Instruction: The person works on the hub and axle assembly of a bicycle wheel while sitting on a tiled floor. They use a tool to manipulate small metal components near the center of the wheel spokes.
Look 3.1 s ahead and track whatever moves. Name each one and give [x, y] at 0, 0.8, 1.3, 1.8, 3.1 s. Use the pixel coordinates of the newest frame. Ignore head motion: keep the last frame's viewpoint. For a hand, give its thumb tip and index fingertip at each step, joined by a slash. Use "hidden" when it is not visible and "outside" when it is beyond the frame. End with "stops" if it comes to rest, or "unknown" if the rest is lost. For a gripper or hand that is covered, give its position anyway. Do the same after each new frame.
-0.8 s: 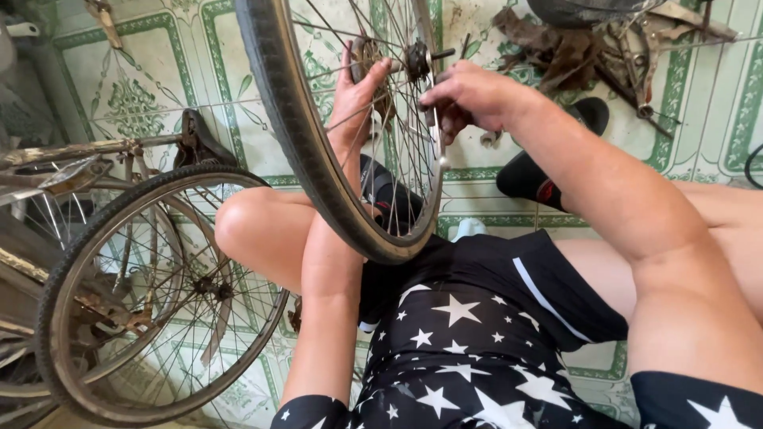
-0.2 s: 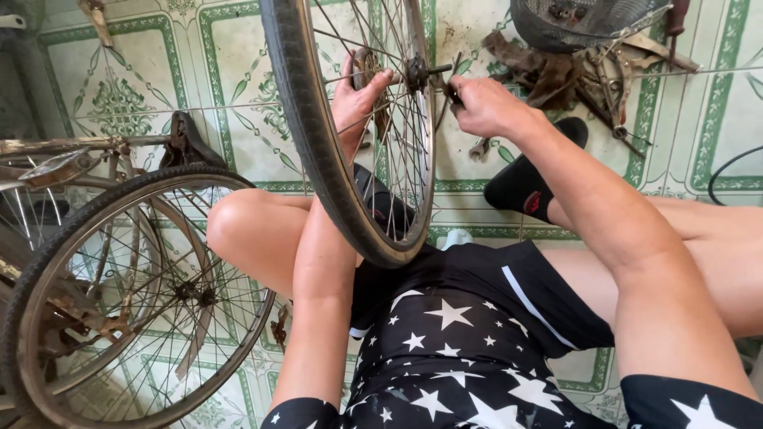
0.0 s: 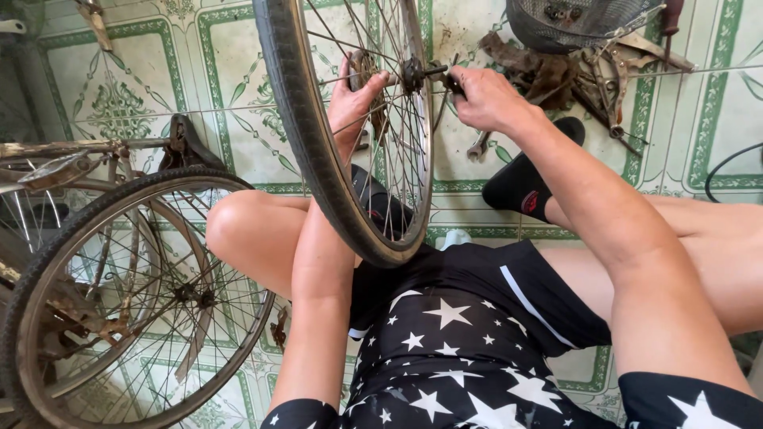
bicycle wheel with grey tire: [354, 81] [359, 82] [399, 98] [371, 85] [362, 88]
small metal wrench: [451, 83] [439, 121] [448, 120] [458, 100] [438, 94]
left hand: [383, 76]/[364, 53] [385, 74]/[353, 47] [395, 88]/[365, 51] [378, 96]/[358, 71] [381, 80]/[349, 48]
right hand: [458, 99]/[454, 91] [433, 119]/[430, 118] [434, 103]/[436, 114] [455, 117]/[452, 110] [433, 113]/[438, 116]

